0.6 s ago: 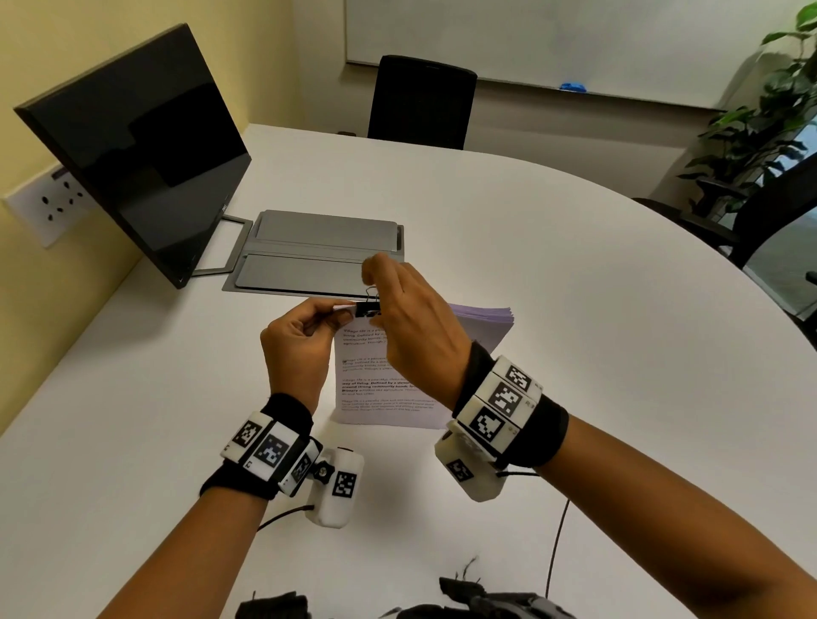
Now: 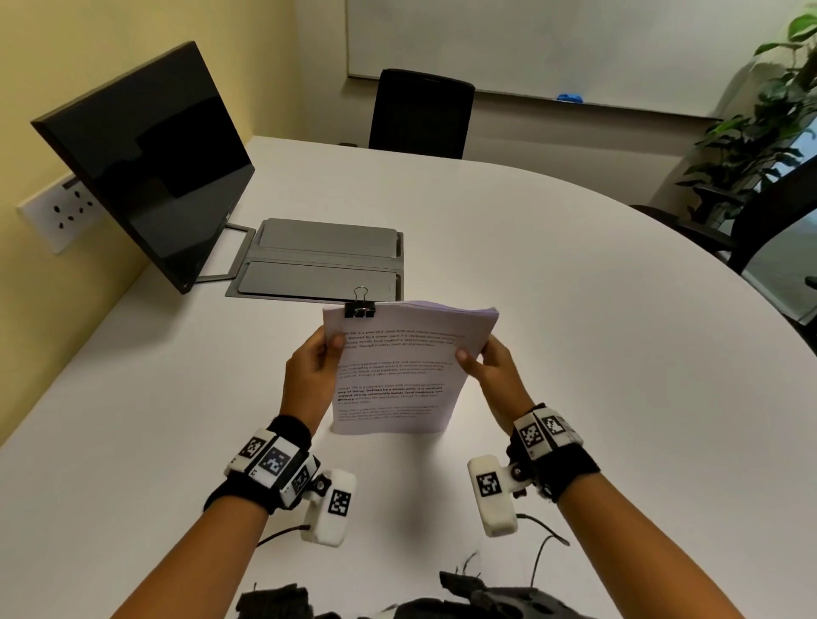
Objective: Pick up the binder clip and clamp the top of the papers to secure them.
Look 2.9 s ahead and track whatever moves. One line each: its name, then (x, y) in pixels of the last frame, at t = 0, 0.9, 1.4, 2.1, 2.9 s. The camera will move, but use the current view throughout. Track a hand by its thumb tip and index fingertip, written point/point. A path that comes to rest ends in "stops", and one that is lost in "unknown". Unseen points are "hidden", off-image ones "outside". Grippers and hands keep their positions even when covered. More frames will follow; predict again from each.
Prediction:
black binder clip: (360, 309) (351, 340) (349, 353) (314, 278) (238, 302)
stack of printed papers: (401, 368) (400, 402) (401, 414) (363, 384) (261, 370)
left hand: (342, 326)/(355, 338) (339, 386)/(345, 380) (337, 417)/(344, 407) (291, 434)/(290, 425) (203, 388)/(198, 385)
right hand: (456, 348)/(456, 328) (463, 400)/(464, 380) (460, 433)/(455, 411) (425, 425)/(421, 415) (307, 385)/(317, 377)

